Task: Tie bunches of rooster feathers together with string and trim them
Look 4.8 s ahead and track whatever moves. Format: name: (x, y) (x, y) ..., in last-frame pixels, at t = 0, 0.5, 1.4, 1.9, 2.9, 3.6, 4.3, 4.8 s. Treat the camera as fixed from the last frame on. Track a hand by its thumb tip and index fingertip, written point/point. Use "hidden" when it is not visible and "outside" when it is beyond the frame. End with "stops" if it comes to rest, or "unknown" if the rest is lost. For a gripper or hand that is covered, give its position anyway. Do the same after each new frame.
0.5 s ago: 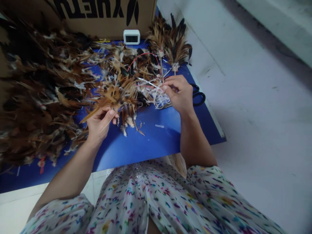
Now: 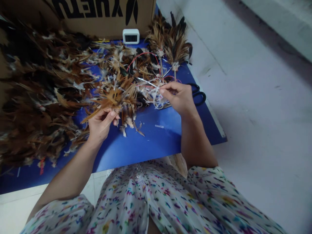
golden-brown feather bunch: (110, 99) (108, 100) (120, 103) (117, 101) (110, 98) (110, 99) (126, 105) (123, 108)
thin white tying string: (158, 90) (150, 96) (130, 116) (130, 114) (132, 106) (131, 106) (126, 116) (125, 119)
left hand: (117, 113)/(112, 113) (117, 113)/(113, 115) (127, 117)/(124, 119) (124, 115)/(121, 117) (118, 112)/(113, 113) (119, 113)/(115, 114) (124, 114)/(121, 118) (128, 124)/(132, 125)
right hand: (161, 88)/(160, 90) (149, 96)/(152, 99) (135, 114)/(134, 118) (137, 112)/(135, 115) (148, 102)/(145, 102) (146, 102)/(141, 100) (131, 119)/(130, 120) (125, 117)/(127, 119)

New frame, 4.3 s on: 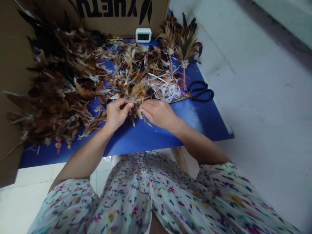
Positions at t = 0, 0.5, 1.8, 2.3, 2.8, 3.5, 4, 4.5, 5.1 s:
golden-brown feather bunch: (138, 95) (136, 96) (149, 108) (138, 93) (142, 95) stops
thin white tying string: (136, 106) (137, 108) (137, 106) (132, 101) (133, 103) (136, 101) (130, 100) (136, 103) (137, 105)
left hand: (135, 103)/(132, 107) (139, 113)/(142, 115) (138, 110)/(139, 112) (130, 101)/(130, 104) (131, 103)/(131, 107) (133, 103)/(133, 104) (129, 101)/(131, 105) (134, 101)/(134, 104) (134, 104)/(136, 105)
right hand: (141, 108)/(140, 111) (137, 104)/(138, 108) (136, 105)/(142, 104) (133, 102)/(133, 103) (136, 105)/(135, 107) (135, 101)/(142, 100) (130, 98)/(136, 104) (134, 102)/(144, 105) (135, 104)/(144, 107)

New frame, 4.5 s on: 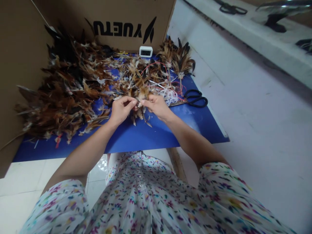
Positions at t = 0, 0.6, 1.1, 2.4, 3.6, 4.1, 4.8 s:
golden-brown feather bunch: (142, 94) (143, 96) (144, 96) (141, 103) (143, 113) stops
thin white tying string: (138, 102) (140, 105) (140, 106) (141, 109) stops
left hand: (137, 100)/(137, 104) (136, 104)/(138, 105) (142, 105)/(137, 107) (143, 104)/(137, 106) (148, 112)/(141, 111) (147, 109)/(140, 109) (147, 110)/(140, 109)
right hand: (138, 100)/(146, 105) (138, 103)/(146, 107) (137, 105)/(145, 108) (143, 110)/(144, 112) (143, 106)/(145, 108) (144, 110)/(142, 109) (144, 109)/(145, 111)

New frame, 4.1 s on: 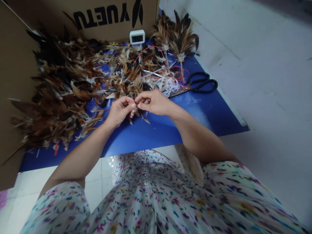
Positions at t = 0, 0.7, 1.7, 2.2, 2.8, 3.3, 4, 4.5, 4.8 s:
thin white tying string: (136, 105) (136, 106) (133, 103) (133, 102) (133, 101) (133, 103) (131, 103) (129, 101) (129, 100)
left hand: (139, 105)/(133, 105) (139, 106)/(133, 106) (134, 103)/(128, 102) (133, 103)/(126, 101) (133, 102)/(124, 102) (135, 101)/(123, 99) (131, 98)/(120, 98) (128, 95)/(117, 96) (126, 95)/(118, 94)

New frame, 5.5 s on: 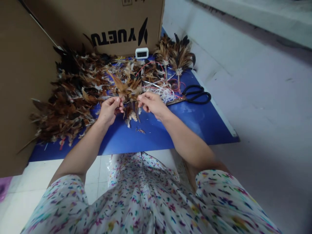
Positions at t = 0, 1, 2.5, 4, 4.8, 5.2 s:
golden-brown feather bunch: (122, 89) (27, 116) hidden hidden hidden hidden
slim tan feather bunch: hidden hidden (140, 103) (128, 90) (102, 77) (68, 77)
left hand: (123, 97)/(122, 101) (22, 111)/(21, 122) (135, 109)/(139, 107) (130, 98)/(127, 102) (104, 85)/(103, 89) (70, 89)/(70, 89)
right hand: (137, 96)/(139, 101) (137, 104)/(137, 105) (145, 98)/(144, 99) (131, 108)/(132, 100) (144, 101)/(139, 99) (138, 106)/(136, 106)

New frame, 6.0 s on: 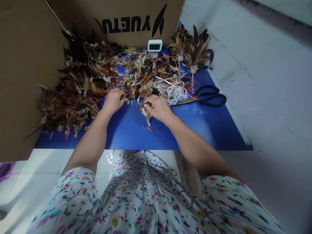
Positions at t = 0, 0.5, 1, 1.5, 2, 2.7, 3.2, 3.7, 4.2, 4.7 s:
small brown feather: hidden hidden hidden (139, 102) (142, 102) (139, 108) (140, 113) hidden hidden hidden
orange-brown feather bunch with fluffy white base: hidden hidden hidden hidden hidden (132, 90) (130, 86) (140, 90) stops
left hand: (127, 99)/(126, 97) (123, 91)/(121, 89) (128, 102)/(127, 103) (139, 102)/(136, 103) (125, 96)/(127, 95) (125, 95)/(125, 95) (126, 86)/(123, 89) (139, 94)/(134, 96) (140, 93)/(135, 96) (136, 91)/(132, 91)
right hand: (146, 105)/(143, 105) (146, 105)/(144, 105) (146, 106)/(144, 106) (140, 104)/(140, 103) (147, 98)/(146, 101) (144, 103)/(144, 106) (145, 109)/(144, 110) (138, 106)/(138, 100) (137, 107)/(143, 108) (138, 108)/(140, 110)

